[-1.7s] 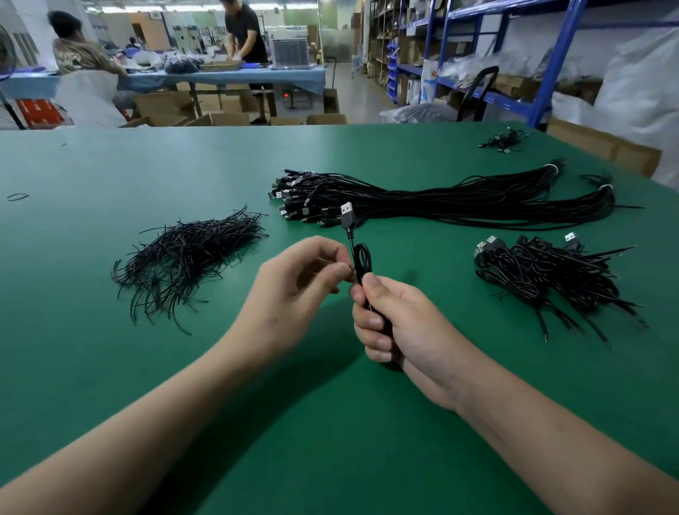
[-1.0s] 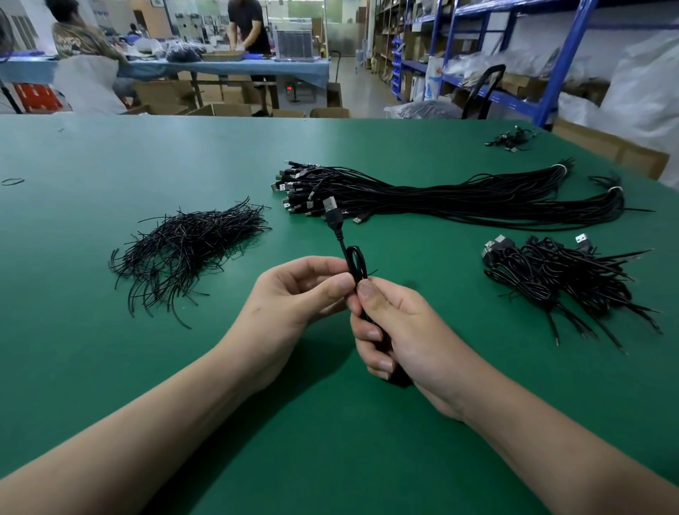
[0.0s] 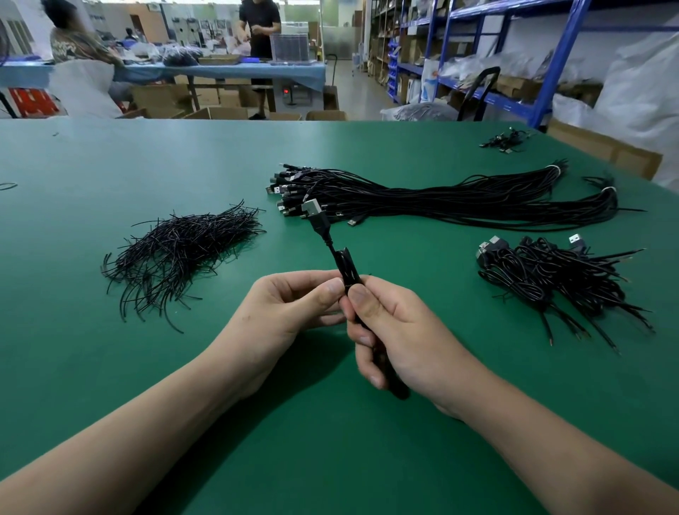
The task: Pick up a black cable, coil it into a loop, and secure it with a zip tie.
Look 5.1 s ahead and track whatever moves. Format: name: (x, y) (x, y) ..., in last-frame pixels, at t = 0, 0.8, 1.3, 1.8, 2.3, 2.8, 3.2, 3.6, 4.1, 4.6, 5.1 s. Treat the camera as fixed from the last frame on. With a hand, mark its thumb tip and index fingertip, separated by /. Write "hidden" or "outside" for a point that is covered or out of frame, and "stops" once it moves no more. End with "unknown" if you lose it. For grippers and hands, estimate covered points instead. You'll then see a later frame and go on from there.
black USB cable: (352, 285) (345, 286) (337, 290) (344, 286) (343, 280) (352, 275) (345, 273) (341, 286) (354, 280) (364, 291) (363, 282)
black twist tie: (350, 282) (360, 291) (350, 271) (358, 276) (357, 273) (368, 282) (360, 280) (357, 282) hidden hidden hidden
left hand: (339, 286)/(357, 280) (348, 292)/(355, 259) (336, 269)/(340, 244) (344, 283)/(349, 259) (344, 278)/(343, 282) (359, 285)/(363, 275) (346, 276)/(360, 281) (342, 277)/(352, 291) (350, 285)/(355, 270) (354, 278)/(351, 252) (365, 292)/(356, 297)
right hand: (350, 288)/(350, 323) (344, 295)/(341, 323) (348, 293)/(309, 315) (352, 287)/(344, 323) (350, 286)/(347, 325) (348, 285)/(351, 327) (341, 289)/(341, 333) (348, 291)/(370, 304) (365, 263)/(364, 310) (372, 262)/(386, 299) (368, 265)/(377, 308)

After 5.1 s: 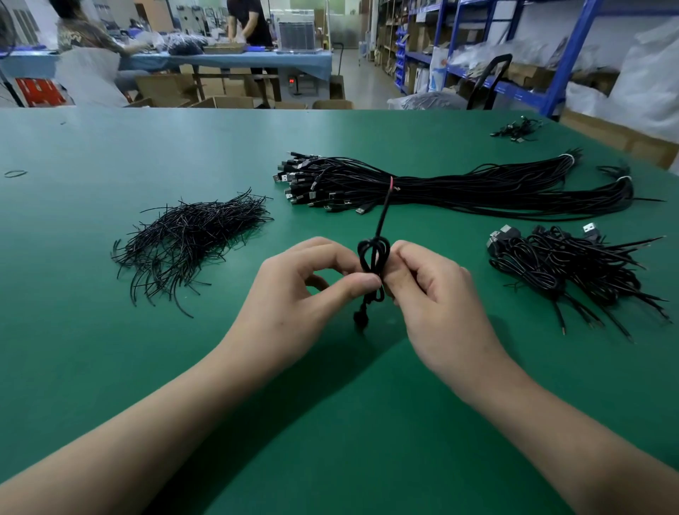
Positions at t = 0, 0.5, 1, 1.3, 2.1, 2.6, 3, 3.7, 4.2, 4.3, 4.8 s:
black USB cable: (375, 268) (373, 276) (384, 275) (389, 287) (392, 275) (381, 273) (396, 266) (385, 278) (381, 285) (381, 285) (494, 248)
left hand: (377, 277)/(367, 283) (373, 267)/(380, 291) (373, 269)/(361, 243) (389, 291)/(369, 263) (377, 287)/(370, 250) (378, 260)/(377, 288) (368, 268)/(361, 250) (379, 258)/(390, 303) (373, 272)/(385, 309) (374, 274)/(381, 308) (376, 287)/(390, 289)
right hand: (380, 250)/(389, 293) (385, 249)/(402, 291) (389, 236)/(381, 283) (384, 241)/(376, 288) (395, 237)/(403, 285) (390, 241)/(393, 290) (401, 228)/(421, 281) (393, 238)/(392, 288) (378, 245)/(408, 295) (369, 247)/(389, 285) (476, 253)/(522, 258)

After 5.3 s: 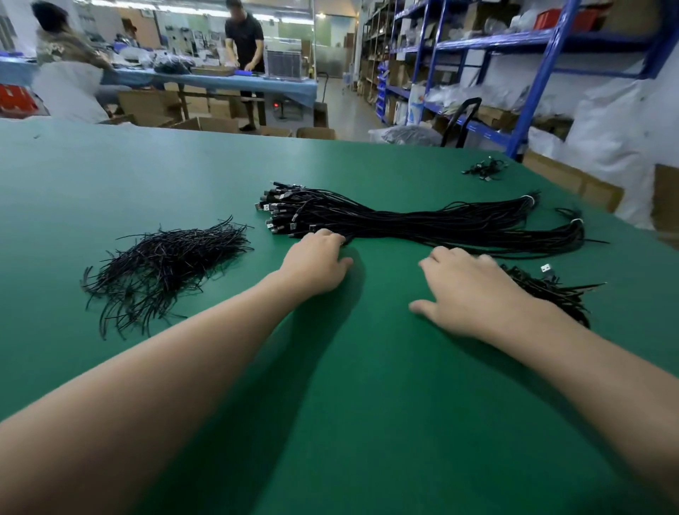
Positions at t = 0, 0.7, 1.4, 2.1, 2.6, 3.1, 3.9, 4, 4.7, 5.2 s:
black USB cable: hidden (362, 240) (363, 246) (346, 257) (325, 233) (332, 157) (353, 196) (355, 198) (392, 177) (452, 199)
left hand: (349, 257)/(341, 238) (343, 241)/(345, 243) (358, 259)/(338, 250) (308, 286)/(307, 309) (321, 226)/(332, 252) (304, 116)/(337, 131) (327, 150)/(352, 122) (338, 178)/(367, 177) (356, 140)/(380, 131) (422, 236)/(429, 261)
right hand: (408, 300)/(425, 272) (368, 241)/(388, 214) (368, 237)/(386, 215) (370, 238)/(387, 216) (370, 239)/(388, 216) (371, 226)/(357, 202) (348, 169)/(346, 191) (350, 175)/(351, 198) (391, 185)/(430, 229) (458, 110)/(449, 123)

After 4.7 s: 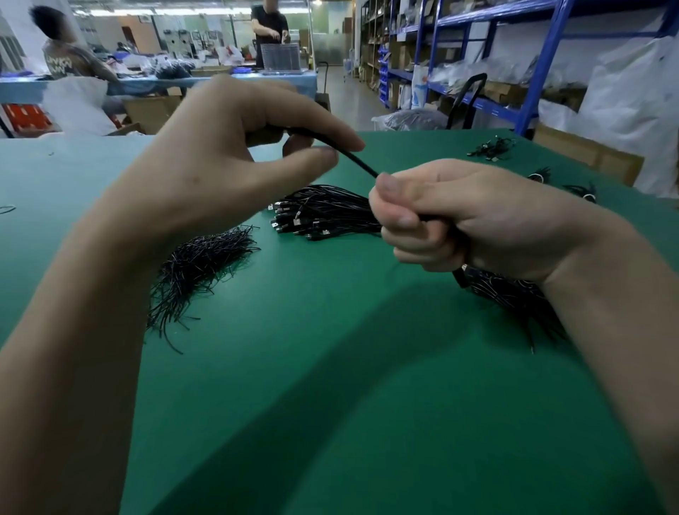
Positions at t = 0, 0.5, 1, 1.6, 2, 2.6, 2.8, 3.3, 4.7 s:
black USB cable: (377, 175) (442, 190) (387, 201) (422, 195) (422, 177) (413, 210) (417, 196) (410, 181) (391, 247)
left hand: (339, 142)/(363, 130) (417, 228)/(424, 253) (396, 176)/(366, 206) (390, 192)/(403, 209) (403, 212)/(400, 234) (360, 144)/(369, 182) (390, 207)/(417, 222) (408, 229)/(402, 247) (369, 230)/(372, 228)
right hand: (377, 183)/(416, 224) (443, 100)/(432, 116) (382, 155)/(379, 222) (430, 94)/(399, 97) (416, 139)/(397, 171) (395, 142)/(398, 172) (410, 108)/(417, 115) (396, 157)/(391, 195) (376, 261)/(369, 286)

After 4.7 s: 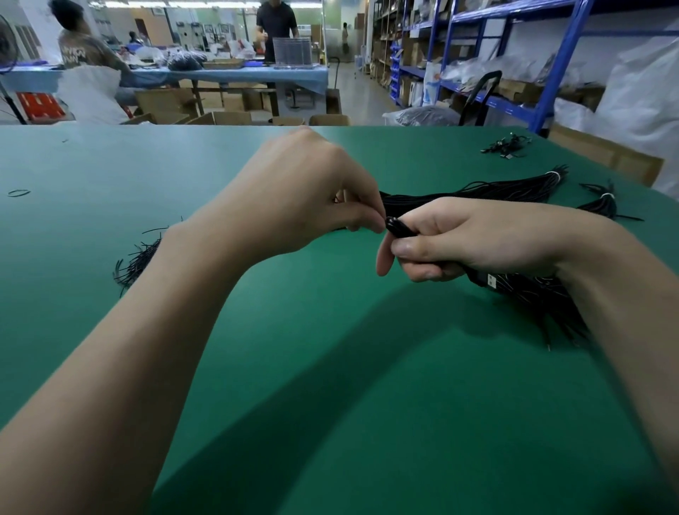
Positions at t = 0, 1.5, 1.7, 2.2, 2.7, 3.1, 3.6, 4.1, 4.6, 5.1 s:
black USB cable: (408, 234) (391, 257) (373, 202) (426, 200) (446, 201) (405, 200) (387, 225) (376, 243) (374, 238) (381, 290)
left hand: (387, 216)/(390, 214) (386, 270)/(369, 280) (374, 206)/(365, 221) (422, 221)/(421, 222) (426, 227)/(431, 224) (418, 196)/(403, 236) (388, 208)/(394, 232) (367, 210)/(381, 228) (338, 217)/(347, 231) (212, 264)/(222, 265)
right hand: (392, 248)/(385, 274) (375, 267)/(382, 274) (386, 176)/(399, 179) (407, 152)/(384, 196) (430, 146)/(433, 205) (380, 189)/(400, 239) (374, 242)/(373, 252) (364, 227)/(359, 254) (367, 240)/(369, 264) (370, 281)/(371, 309)

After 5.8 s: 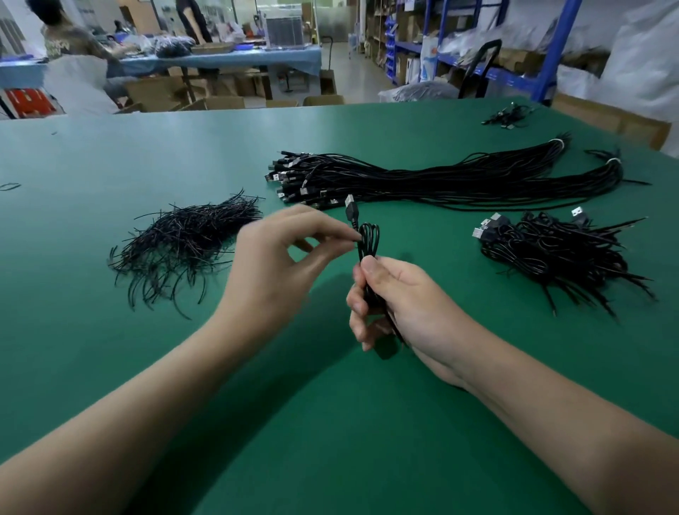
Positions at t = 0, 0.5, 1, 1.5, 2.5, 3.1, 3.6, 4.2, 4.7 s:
black USB cable: (370, 268) (361, 267) (354, 272) (355, 269) (353, 281) (350, 287) (349, 275) (333, 267) (352, 283)
black twist tie: (359, 241) (365, 259) (352, 268) (363, 255) (362, 278) (360, 283) (360, 270) (345, 262) (361, 280)
left hand: (347, 242)/(356, 239) (352, 272)/(355, 255) (340, 276)/(343, 260) (341, 274)/(352, 266) (343, 284)/(345, 287) (347, 284)/(352, 283) (343, 274)/(353, 270) (337, 264)/(342, 277) (356, 281)/(350, 295)
right hand: (360, 260)/(357, 288) (351, 265)/(352, 297) (349, 276)/(351, 303) (351, 274)/(351, 305) (346, 287)/(343, 309) (343, 291)/(334, 310) (346, 280)/(351, 312) (344, 280)/(352, 252) (350, 280)/(376, 280)

